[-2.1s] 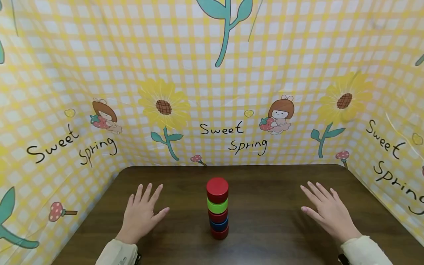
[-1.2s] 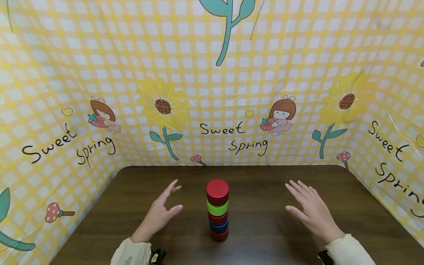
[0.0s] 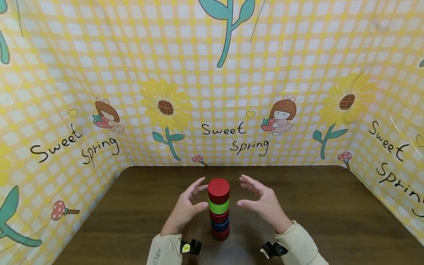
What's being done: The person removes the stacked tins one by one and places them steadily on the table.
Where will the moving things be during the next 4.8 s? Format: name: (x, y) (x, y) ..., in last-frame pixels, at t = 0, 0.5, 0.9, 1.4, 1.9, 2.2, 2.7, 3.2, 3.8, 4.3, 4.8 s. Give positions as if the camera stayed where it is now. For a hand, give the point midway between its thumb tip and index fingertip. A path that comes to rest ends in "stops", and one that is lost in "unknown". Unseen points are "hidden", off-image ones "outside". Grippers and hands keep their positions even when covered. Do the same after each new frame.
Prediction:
red round tin: (219, 191) (219, 191) (218, 190) (218, 190) (220, 190) (225, 190) (237, 188) (251, 188) (257, 192) (258, 194) (257, 198)
left hand: (201, 187) (207, 193) (210, 196) stops
right hand: (231, 186) (219, 187) (213, 188) (212, 187) (213, 188) (217, 188) (230, 187) (243, 185) (249, 190) (251, 191) (250, 195)

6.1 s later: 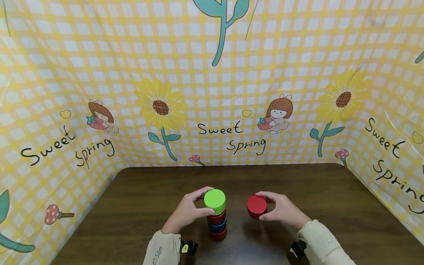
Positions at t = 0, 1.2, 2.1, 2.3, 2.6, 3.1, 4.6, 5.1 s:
red round tin: (257, 207) (257, 216) (256, 221) (256, 222) (256, 224) (257, 226) (256, 229) (256, 229)
right hand: (248, 204) (249, 214) (248, 219) (249, 220) (249, 223) (250, 224) (241, 192) (227, 193)

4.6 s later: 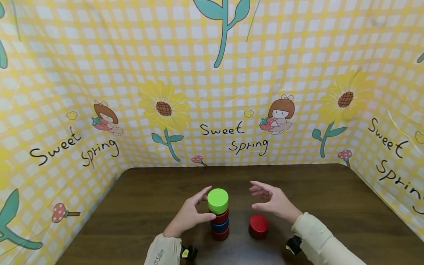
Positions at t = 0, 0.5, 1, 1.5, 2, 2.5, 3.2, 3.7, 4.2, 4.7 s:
green round tin: (218, 201) (218, 201) (218, 201) (218, 201) (218, 201) (217, 201) (221, 202) (229, 200) (242, 200) (249, 202)
left hand: (207, 197) (207, 199) (209, 202) (210, 203) (211, 206) stops
right hand: (243, 191) (229, 192) (220, 194) (215, 195) (212, 195) (211, 196) (213, 197) (221, 196) (234, 196) (240, 199)

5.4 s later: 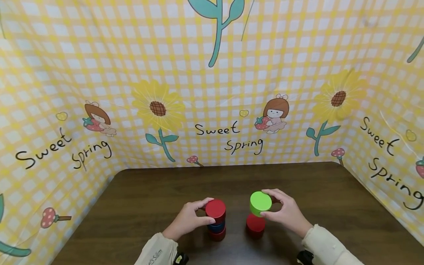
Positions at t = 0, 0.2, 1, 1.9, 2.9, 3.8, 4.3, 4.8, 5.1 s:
green round tin: (260, 204) (267, 207) (278, 210) (279, 214) (276, 221) (277, 223) stops
right hand: (252, 200) (258, 203) (270, 206) (270, 209) (268, 218) (269, 220) stops

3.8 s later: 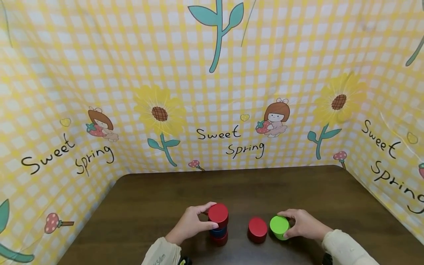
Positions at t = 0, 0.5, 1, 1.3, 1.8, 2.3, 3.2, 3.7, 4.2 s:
left hand: (211, 211) (211, 211) (212, 211) (212, 211) (212, 211) (209, 210) (207, 216) (206, 219) (208, 220)
right hand: (271, 224) (272, 224) (272, 226) (273, 227) (272, 223) (271, 215) (261, 211) (252, 211) (240, 212)

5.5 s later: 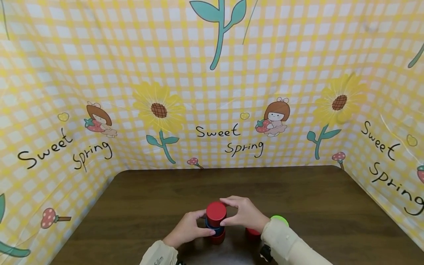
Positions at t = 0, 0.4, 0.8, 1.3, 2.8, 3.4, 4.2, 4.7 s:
red round tin: (216, 213) (216, 213) (216, 214) (218, 215) (231, 211) (235, 208) (250, 213) (254, 213)
right hand: (212, 209) (210, 209) (209, 210) (210, 211) (223, 208) (227, 205) (241, 210) (246, 210)

